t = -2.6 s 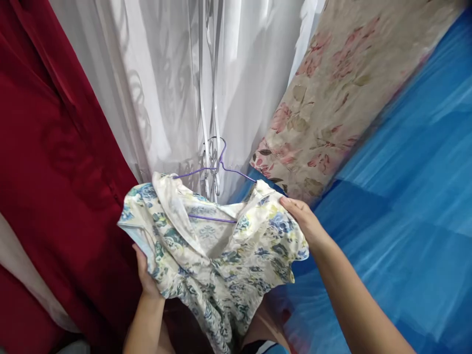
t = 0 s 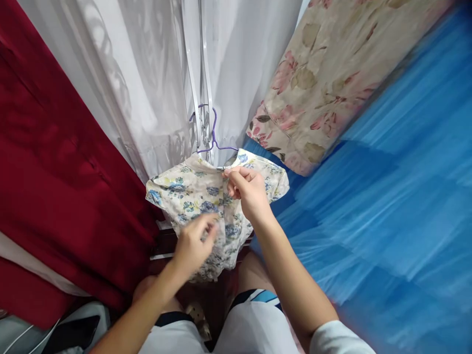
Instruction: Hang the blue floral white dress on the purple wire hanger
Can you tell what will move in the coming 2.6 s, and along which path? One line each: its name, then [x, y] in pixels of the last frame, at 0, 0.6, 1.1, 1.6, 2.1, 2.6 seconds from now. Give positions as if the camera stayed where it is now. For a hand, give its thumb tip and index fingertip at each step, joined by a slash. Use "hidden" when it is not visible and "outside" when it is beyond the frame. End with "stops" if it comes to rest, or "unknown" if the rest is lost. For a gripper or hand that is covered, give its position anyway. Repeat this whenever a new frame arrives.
blue floral white dress: [214, 205] [216, 208] [236, 210] [256, 239] [267, 251] [210, 229]
left hand: [215, 227]/[220, 218] [157, 158]/[163, 163] [192, 215]/[200, 220] [250, 226]/[263, 217] [240, 236]/[244, 237] [157, 203]/[163, 201]
right hand: [227, 171]/[225, 178] [214, 192]/[222, 199] [221, 229]/[221, 223] [271, 248]/[255, 256] [293, 255]/[302, 261] [252, 198]/[239, 176]

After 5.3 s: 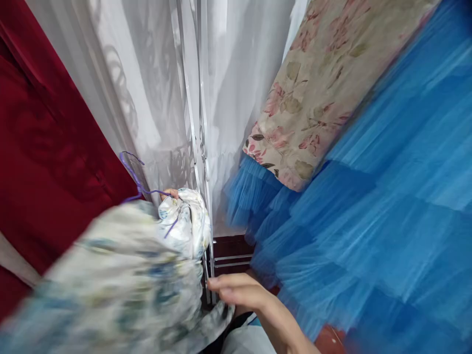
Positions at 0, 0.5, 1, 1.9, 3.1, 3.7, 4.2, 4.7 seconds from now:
blue floral white dress: hidden hidden [183, 242] [192, 220] [192, 216] [208, 260] [242, 257] [201, 226]
right hand: outside/[227, 306] [232, 324]/[218, 310] [206, 248]/[209, 248] [200, 223]/[203, 237] [197, 219]/[203, 225] [216, 232]/[211, 244] [250, 199]/[251, 208] [230, 188]/[228, 193]

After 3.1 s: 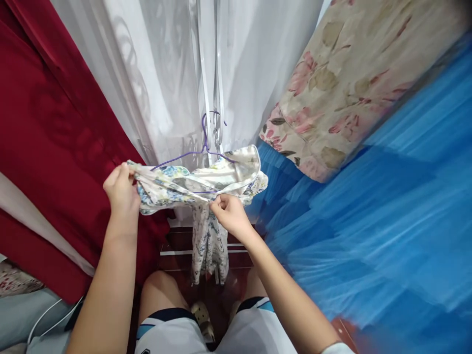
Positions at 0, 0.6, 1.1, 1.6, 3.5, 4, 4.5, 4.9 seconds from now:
blue floral white dress: [205, 202] [221, 245] [256, 245] [214, 212] [231, 210] [126, 278] [221, 227] [222, 231]
purple wire hanger: [205, 157] [205, 157] [205, 157] [205, 157] [197, 147] [158, 202] [243, 145] [220, 163]
left hand: [129, 168]/[133, 172] [225, 202]/[229, 203] [229, 246]/[232, 246] [143, 190]/[149, 188] [181, 160]/[180, 164] [216, 185]/[218, 188] [170, 175]/[193, 170] [173, 225]/[173, 212]
right hand: [210, 205]/[215, 211] [229, 218]/[223, 230] [267, 187]/[267, 196] [246, 174]/[243, 180] [291, 168]/[265, 157] [232, 212]/[223, 200] [300, 177]/[294, 180] [290, 179]/[284, 177]

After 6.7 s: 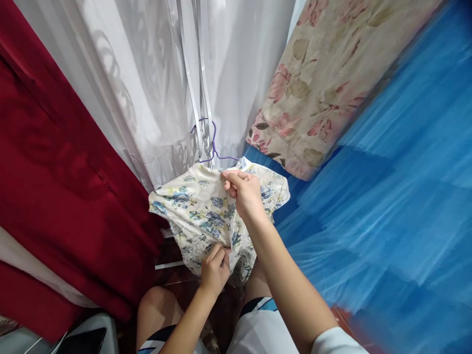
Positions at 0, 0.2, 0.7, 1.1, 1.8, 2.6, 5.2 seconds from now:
blue floral white dress: [214, 216] [216, 213] [220, 213] [229, 224] [255, 250] [206, 228] hidden
left hand: [228, 255]/[235, 260] [221, 238]/[223, 231] [174, 160]/[177, 162] [174, 207]/[176, 212] [242, 237]/[250, 236] [152, 186]/[154, 187] unknown
right hand: [224, 174]/[223, 179] [222, 184]/[221, 189] [221, 199]/[224, 205] [236, 216]/[237, 220] [243, 228]/[242, 233] [232, 189]/[240, 196] [265, 296]/[223, 236]

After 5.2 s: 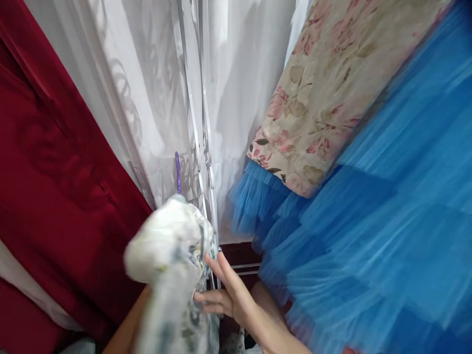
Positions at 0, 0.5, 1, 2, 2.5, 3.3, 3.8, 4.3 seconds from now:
blue floral white dress: hidden hidden [191, 250] [205, 232] [200, 230] [199, 227] [225, 283] [267, 284]

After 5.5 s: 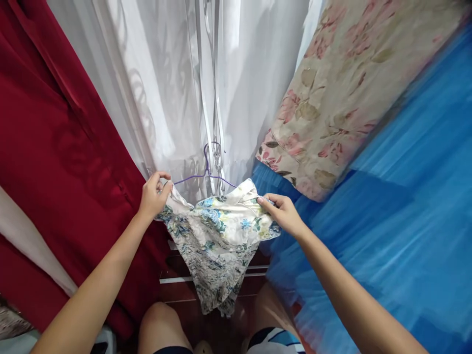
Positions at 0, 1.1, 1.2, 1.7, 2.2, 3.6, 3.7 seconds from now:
blue floral white dress: [218, 236] [226, 267] [225, 255] [219, 241] [214, 247] [219, 234] [221, 236]
purple wire hanger: [206, 182] [243, 185] [233, 175] [221, 180] stops
left hand: [171, 185]/[171, 179] [193, 212]/[201, 205] [171, 222]/[188, 212] [194, 256]/[190, 248] [201, 264]/[195, 257] [223, 271]/[223, 277] [220, 258]/[220, 254]
right hand: [259, 196]/[264, 207] [295, 213]/[293, 217] [290, 200]/[287, 206] [295, 196]/[288, 194] [237, 247]/[237, 258] [234, 191]/[228, 196] [234, 195]/[229, 200]

